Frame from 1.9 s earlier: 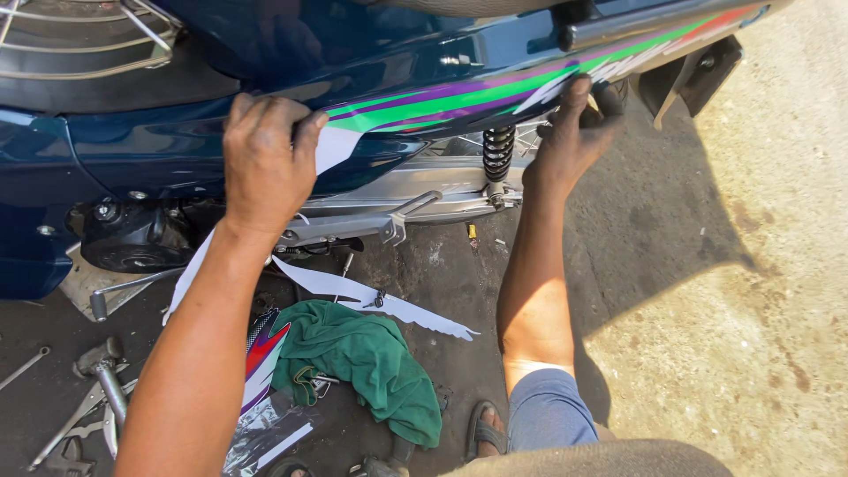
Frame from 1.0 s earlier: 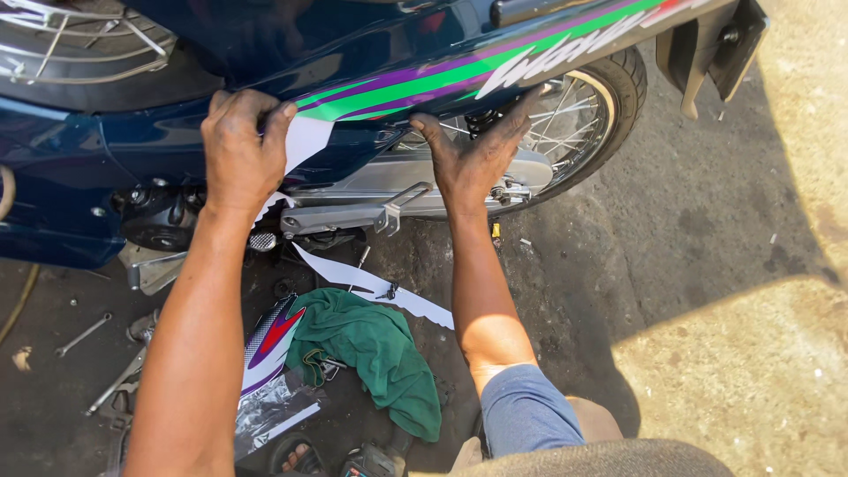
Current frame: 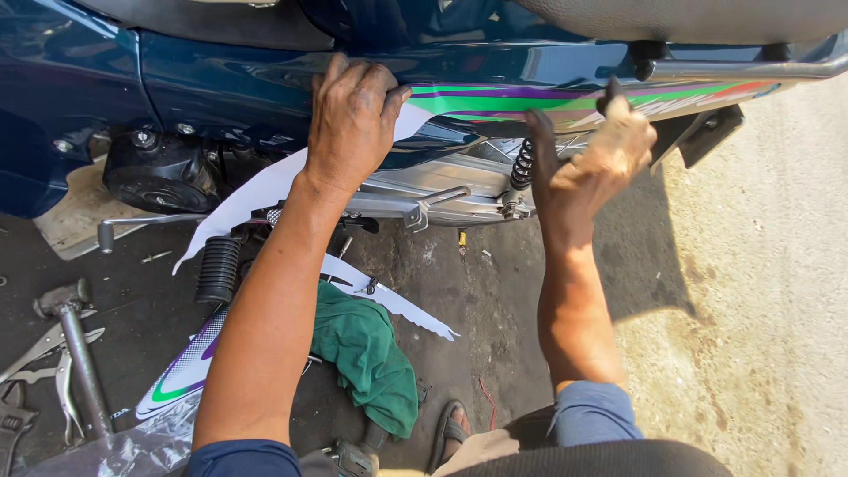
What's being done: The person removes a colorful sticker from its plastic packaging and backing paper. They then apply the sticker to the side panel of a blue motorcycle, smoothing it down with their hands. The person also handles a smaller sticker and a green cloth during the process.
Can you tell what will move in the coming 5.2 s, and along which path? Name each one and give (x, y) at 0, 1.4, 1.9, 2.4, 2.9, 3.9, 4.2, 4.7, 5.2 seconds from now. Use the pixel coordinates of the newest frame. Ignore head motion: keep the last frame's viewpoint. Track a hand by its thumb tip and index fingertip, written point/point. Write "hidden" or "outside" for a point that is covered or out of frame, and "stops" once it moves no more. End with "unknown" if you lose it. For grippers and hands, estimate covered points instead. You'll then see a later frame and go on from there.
long green and purple stripe sticker: (590, 102) (551, 102) (568, 106) (562, 105) (567, 104) (559, 104) (561, 103) (588, 115) (588, 115)
long white backing paper strip: (265, 188) (249, 192) (250, 192) (248, 191) (228, 176) (88, 243) (93, 242) (77, 289) (313, 336)
left hand: (408, 95)/(389, 96) (410, 91)/(389, 90) (412, 93)/(390, 91) (402, 140)/(372, 97) (353, 131)/(336, 126) (206, 145)/(186, 142) (224, 156)/(207, 154) (260, 258)/(248, 251) (385, 309)/(372, 295)
right hand: (534, 109)/(615, 83) (439, 129)/(511, 53) (425, 115)/(522, 49) (455, 156)/(476, 105) (454, 170)/(450, 105) (456, 153)/(487, 88) (419, 156)/(432, 84) (378, 207)/(356, 152) (445, 152)/(516, 99)

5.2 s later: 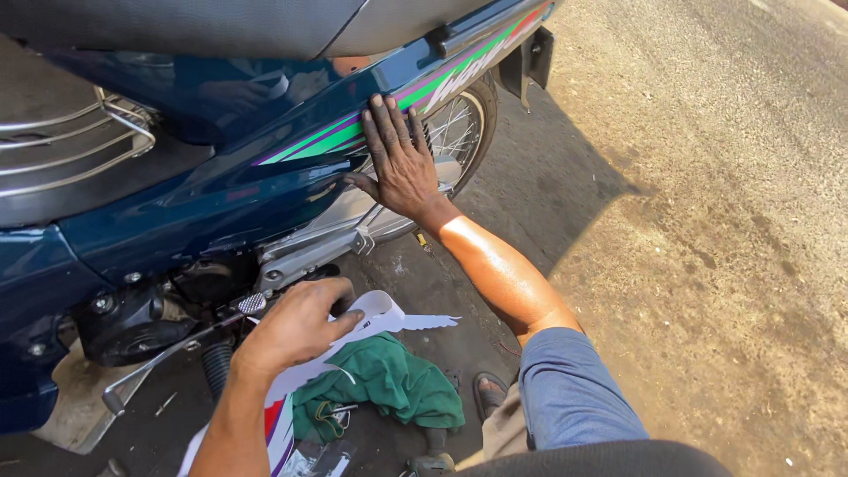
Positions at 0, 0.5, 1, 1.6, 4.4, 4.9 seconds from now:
long white backing paper strip: (311, 368) (363, 307) (344, 315) (336, 360) hidden hidden
left hand: (356, 317)/(341, 313) (352, 313)/(344, 303) (332, 319)/(331, 311) (370, 318)/(370, 307) unknown
right hand: (337, 178)/(361, 112) (430, 90)/(484, 38) (375, 151)/(408, 81) (322, 215)/(323, 150) (315, 218)/(346, 161) (150, 264)/(127, 217)

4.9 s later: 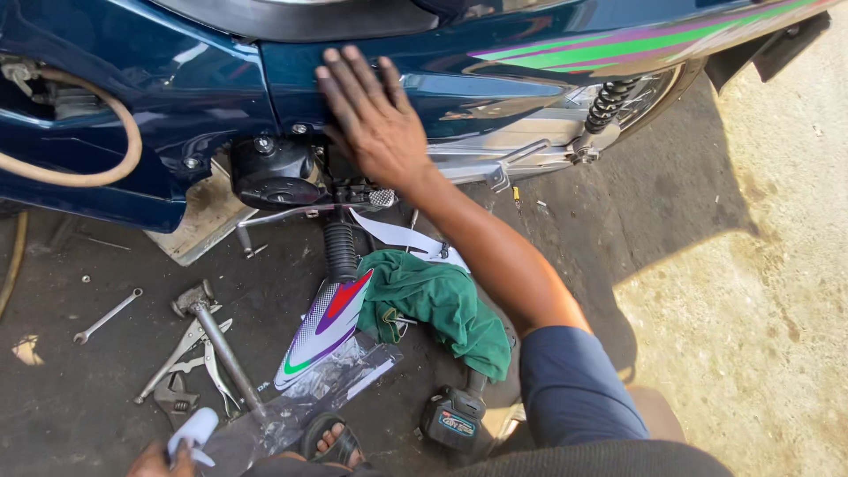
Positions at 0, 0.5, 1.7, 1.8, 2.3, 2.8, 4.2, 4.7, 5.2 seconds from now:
long white backing paper strip: hidden outside outside outside outside (195, 440) stops
white, red and purple teardrop sticker: (325, 325) (325, 325) (325, 325) (325, 325) (326, 326) (406, 285) (320, 376) (327, 382) (327, 382)
white, red and purple teardrop sticker: hidden hidden hidden hidden hidden (386, 310) (372, 289) (432, 258) (396, 251)
green cloth: (435, 305) (435, 305) (418, 353) stops
right hand: (327, 129)/(332, 72) (466, 192)/(481, 172) (409, 285)/(413, 282) (386, 282)/(401, 280) (383, 292)/(385, 289) (434, 262)/(432, 251) (406, 263)/(397, 247) (460, 268)/(453, 258) (455, 218)/(446, 208)

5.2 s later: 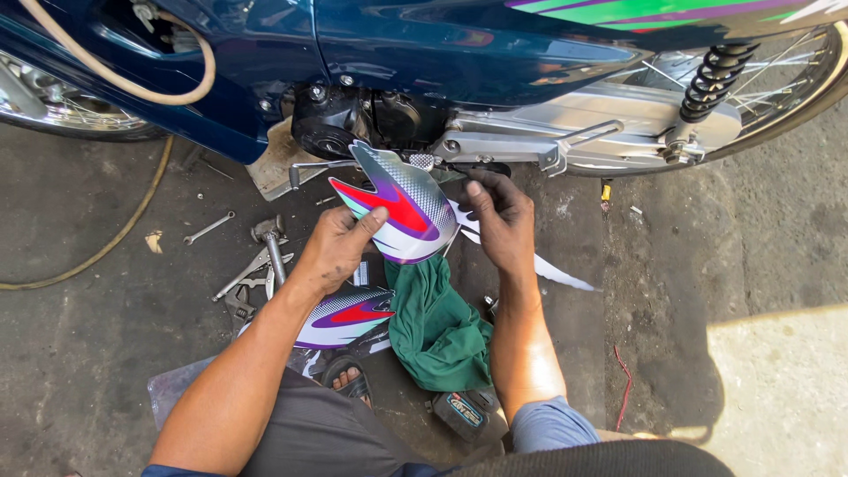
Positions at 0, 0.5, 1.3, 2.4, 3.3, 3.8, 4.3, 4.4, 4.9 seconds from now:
white, red and purple teardrop sticker: (342, 319) (342, 319) (342, 319) (387, 162) (426, 141) (329, 234) (313, 322) (328, 323) (341, 306)
white, red and purple teardrop sticker: (400, 205) (370, 170) (422, 274) (431, 270) (431, 270) (424, 265) (449, 239) (483, 215) (537, 68)
left hand: (384, 213)/(392, 219) (341, 166)/(357, 166) (348, 256)/(349, 250) (397, 176)/(396, 166) (414, 131)/(420, 123) (314, 248)/(295, 261) (333, 317)/(320, 307) (359, 319)/(349, 296) (406, 274)/(403, 225)
right hand: (470, 185)/(468, 175) (440, 208)/(460, 173) (443, 247)/(464, 242) (497, 168)/(509, 145) (487, 182)/(492, 189) (435, 249)/(453, 254) (474, 252)/(471, 248) (491, 242)/(493, 230) (529, 111)/(530, 116)

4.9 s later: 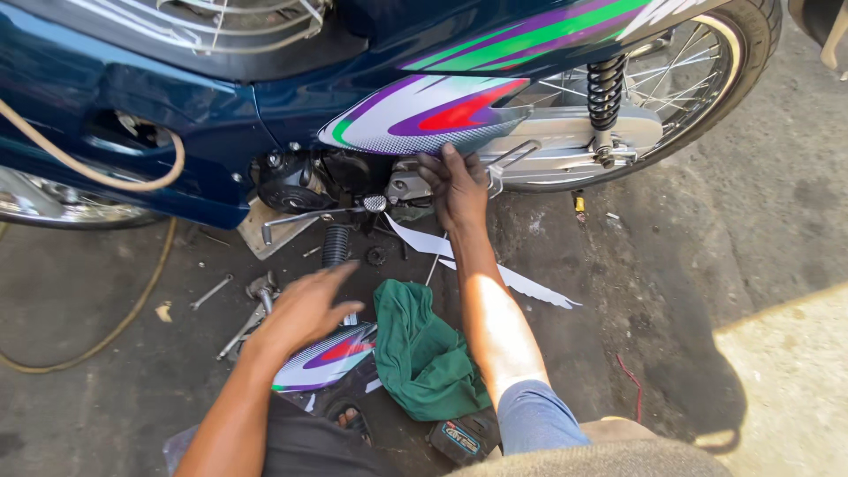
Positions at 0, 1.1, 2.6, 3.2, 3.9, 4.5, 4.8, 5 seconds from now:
white, red and purple teardrop sticker: (427, 115) (394, 178) (471, 245) (430, 294) (437, 245) (435, 287) (425, 291) (426, 291)
left hand: (354, 307)/(350, 264) (382, 172)/(385, 172) (501, 248)/(512, 229) (483, 245)/(492, 227) (478, 244)/(489, 228) (485, 244)/(499, 232) stops
right hand: (445, 148)/(450, 152) (514, 207)/(528, 216) (508, 237)/(504, 246) (488, 234)/(492, 242) (482, 233)/(490, 242) (500, 242)/(516, 240) stops

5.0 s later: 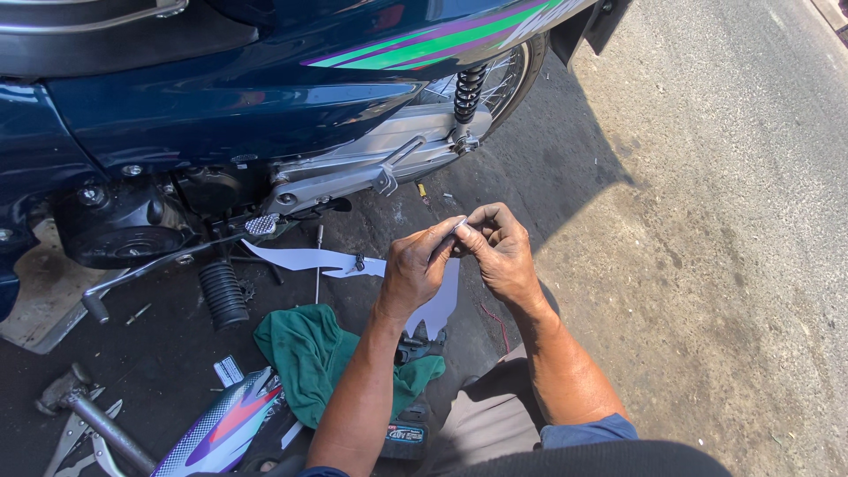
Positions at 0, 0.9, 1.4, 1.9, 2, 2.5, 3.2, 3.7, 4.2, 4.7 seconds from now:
white, red and purple teardrop sticker: (439, 294) (427, 296) (451, 275) (436, 230) (422, 217) (415, 219) (388, 202) (393, 205) (312, 202) (266, 138)
left hand: (454, 237)/(462, 219) (445, 232)/(460, 212) (447, 233)/(452, 216) (438, 225)/(441, 225) (432, 223)/(435, 225) (388, 209)/(397, 211) (356, 213)/(360, 213) (329, 232)/(332, 217) (293, 200)/(290, 185) (219, 158)/(221, 158)
right hand: (460, 227)/(468, 222) (453, 224)/(456, 227) (455, 226)/(457, 229) (446, 227)/(449, 231) (445, 228)/(448, 231) (458, 222)/(463, 214) (404, 239)/(413, 199) (396, 208)/(396, 206) (323, 195)/(326, 165) (312, 163)/(286, 129)

